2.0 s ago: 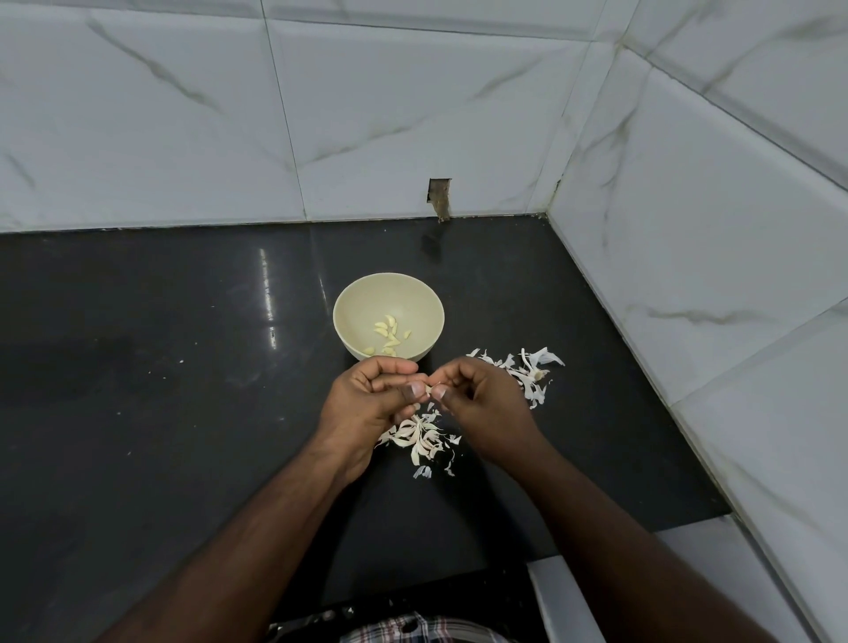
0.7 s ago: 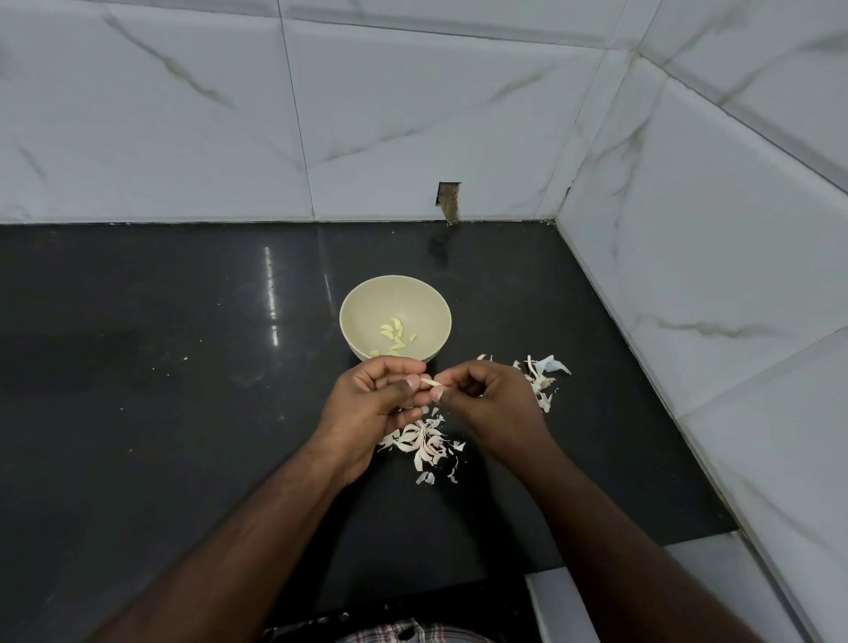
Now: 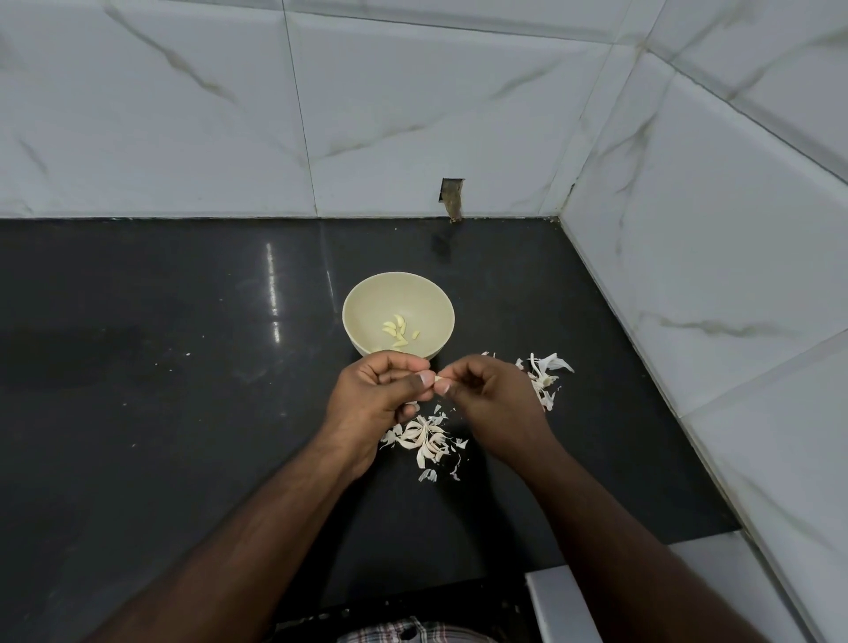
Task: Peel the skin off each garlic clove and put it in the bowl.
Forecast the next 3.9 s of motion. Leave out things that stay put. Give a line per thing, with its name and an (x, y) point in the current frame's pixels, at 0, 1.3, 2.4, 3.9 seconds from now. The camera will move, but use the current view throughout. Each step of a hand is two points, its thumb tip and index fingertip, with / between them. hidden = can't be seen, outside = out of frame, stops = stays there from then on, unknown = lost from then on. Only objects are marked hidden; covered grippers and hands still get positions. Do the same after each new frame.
left hand: (432, 376)/(427, 369) (423, 371)/(415, 364) (397, 424)/(396, 412) (427, 406)/(429, 398)
right hand: (438, 381)/(438, 385) (443, 375)/(429, 377) (446, 375)/(432, 366) (435, 398)/(434, 392)

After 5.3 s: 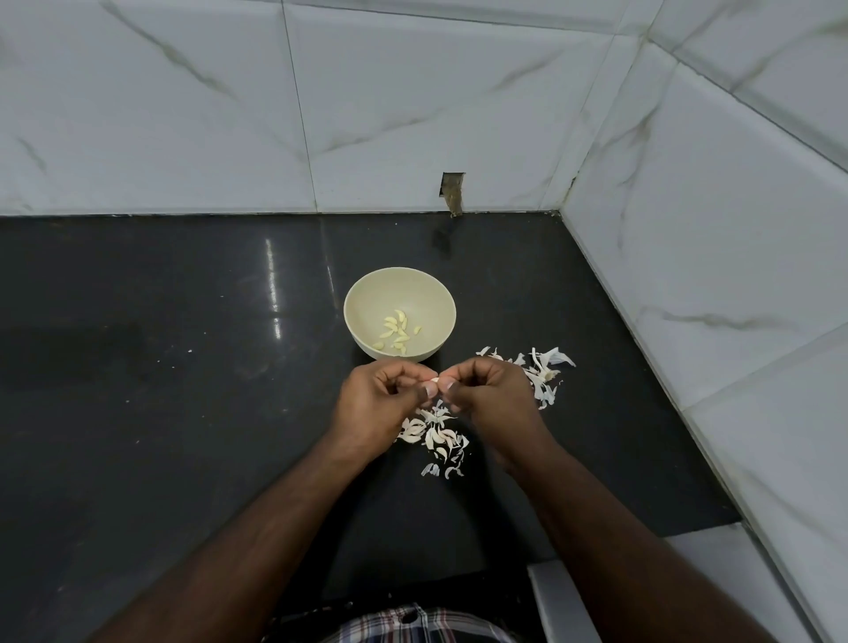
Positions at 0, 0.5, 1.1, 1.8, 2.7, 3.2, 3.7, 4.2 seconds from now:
left hand: (432, 386)/(435, 379) (431, 379)/(434, 369) (433, 384)/(439, 371) (434, 382)/(445, 375) (427, 382)/(441, 372) (431, 372)/(438, 362) (431, 383)/(445, 369) (433, 385)/(446, 378)

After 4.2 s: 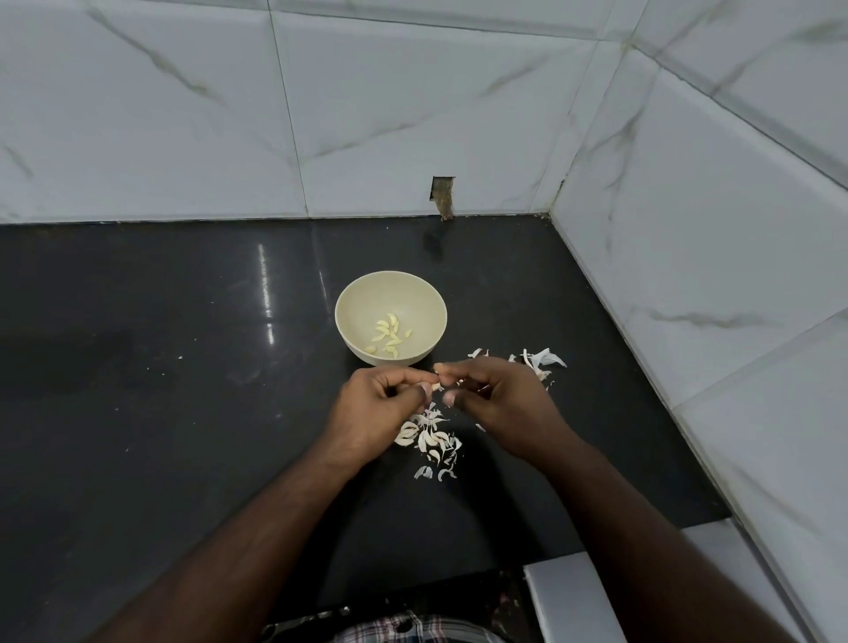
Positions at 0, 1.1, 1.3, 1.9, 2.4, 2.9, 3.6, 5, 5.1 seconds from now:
slender garlic clove: (436, 386) (435, 385) (435, 384) (433, 368) (439, 377) (443, 378) (442, 376) (435, 386) (434, 383)
left hand: (425, 388)/(437, 380) (429, 387)/(434, 377) (428, 382)/(435, 376) (424, 368)/(430, 363) (426, 375)/(437, 366) (436, 374)/(440, 368) (434, 377)/(437, 373) (439, 377)/(440, 381) (442, 374)/(439, 377)
right hand: (447, 398)/(435, 376) (446, 402)/(440, 396) (445, 397)/(438, 393) (441, 382)/(438, 383) (444, 385)/(441, 386) (466, 391)/(461, 390) (449, 384)/(442, 385) (448, 392)/(438, 365) (445, 392)/(436, 357)

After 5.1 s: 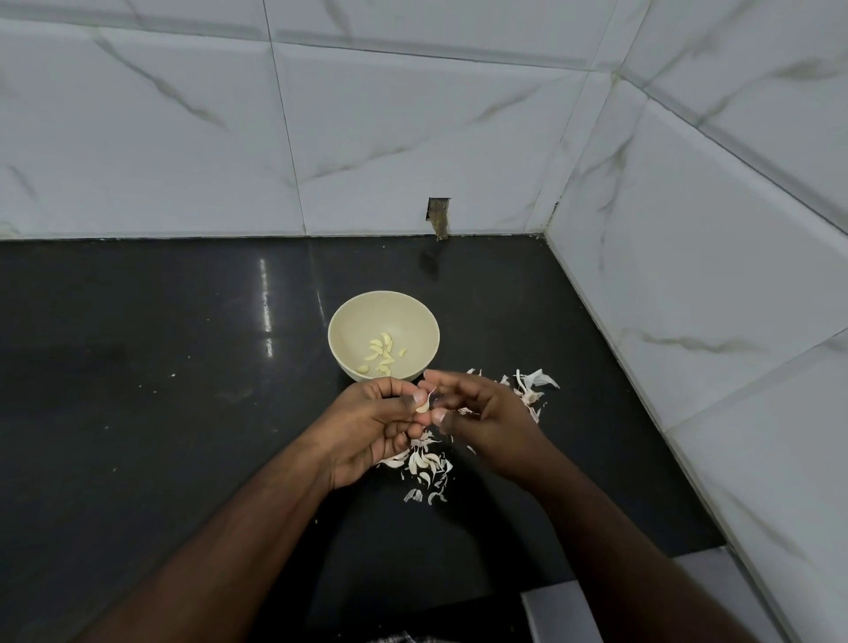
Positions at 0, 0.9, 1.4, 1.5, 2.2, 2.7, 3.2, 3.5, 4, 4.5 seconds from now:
left hand: (430, 397)/(428, 400) (427, 398)/(427, 393) (425, 404)/(429, 400) (425, 405)/(430, 399) (419, 400)/(426, 401) (421, 405)/(432, 399) (420, 402)/(426, 401) (423, 408)/(434, 401) (419, 410)/(423, 404) (409, 408)/(409, 393)
right hand: (435, 414)/(426, 379) (431, 402)/(432, 404) (436, 415)/(435, 416) (441, 421)/(436, 417) (435, 406)/(431, 412) (436, 414)/(434, 412) (440, 405)/(436, 409) (436, 411)/(430, 409) (437, 416)/(443, 394) (452, 415)/(454, 399)

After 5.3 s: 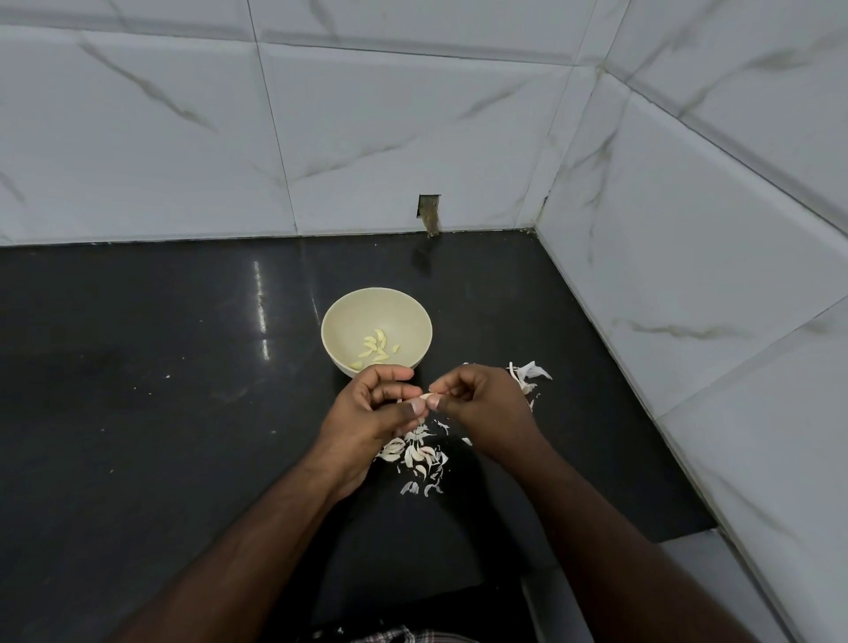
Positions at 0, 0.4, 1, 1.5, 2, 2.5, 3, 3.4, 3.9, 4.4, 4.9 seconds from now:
slender garlic clove: (425, 396) (425, 400) (419, 397) (420, 394) (410, 359) (394, 346) stops
left hand: (426, 405)/(412, 377) (418, 404)/(412, 382) (412, 400)/(409, 383) (411, 397)/(412, 381) (385, 395)/(391, 391) (397, 452)/(401, 435) (388, 442)/(398, 434) (385, 447)/(399, 441) (380, 443)/(393, 437) (407, 420)/(408, 413) (413, 422)/(417, 414)
right hand: (428, 400)/(431, 395) (435, 393)/(430, 365) (432, 396)/(425, 383) (433, 396)/(428, 376) (412, 362)/(416, 336) (431, 433)/(417, 426) (410, 433)/(406, 441) (412, 454)/(392, 448) (407, 452)/(403, 450) (407, 429)/(408, 417) (418, 419)/(416, 410)

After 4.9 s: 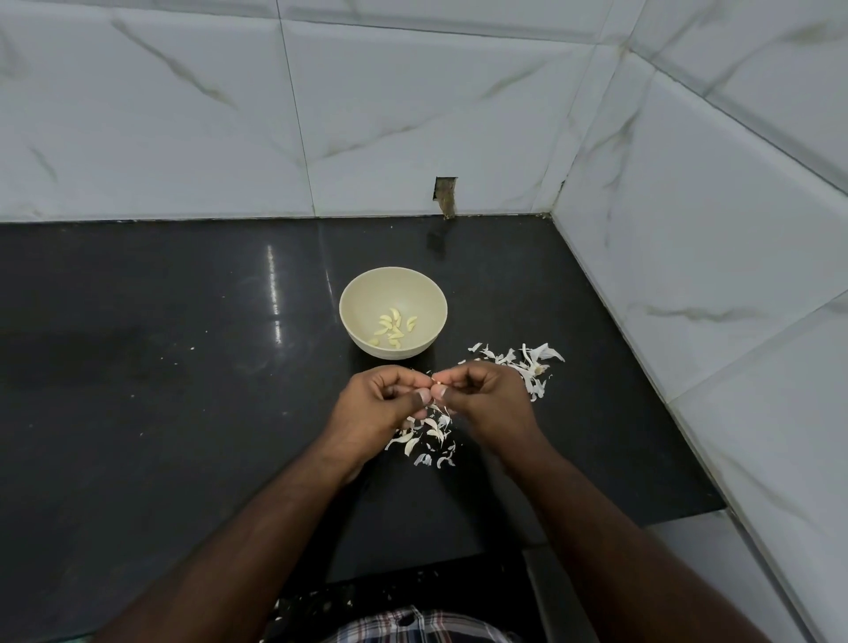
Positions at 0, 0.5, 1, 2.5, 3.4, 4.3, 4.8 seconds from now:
garlic clove with papery skin: (432, 386) (441, 390) (435, 388) (432, 367) (435, 369) (440, 373) (442, 367)
left hand: (429, 394)/(432, 387) (442, 399)/(436, 397) (434, 403)/(439, 394) (427, 368)/(430, 370) (430, 376)/(432, 367) (437, 380)/(439, 377) (443, 372)/(442, 369)
right hand: (433, 391)/(432, 382) (443, 386)/(438, 379) (440, 388)/(434, 382) (433, 377)/(426, 358) (438, 369)/(434, 361) (448, 376)/(442, 375) (453, 370)/(446, 361)

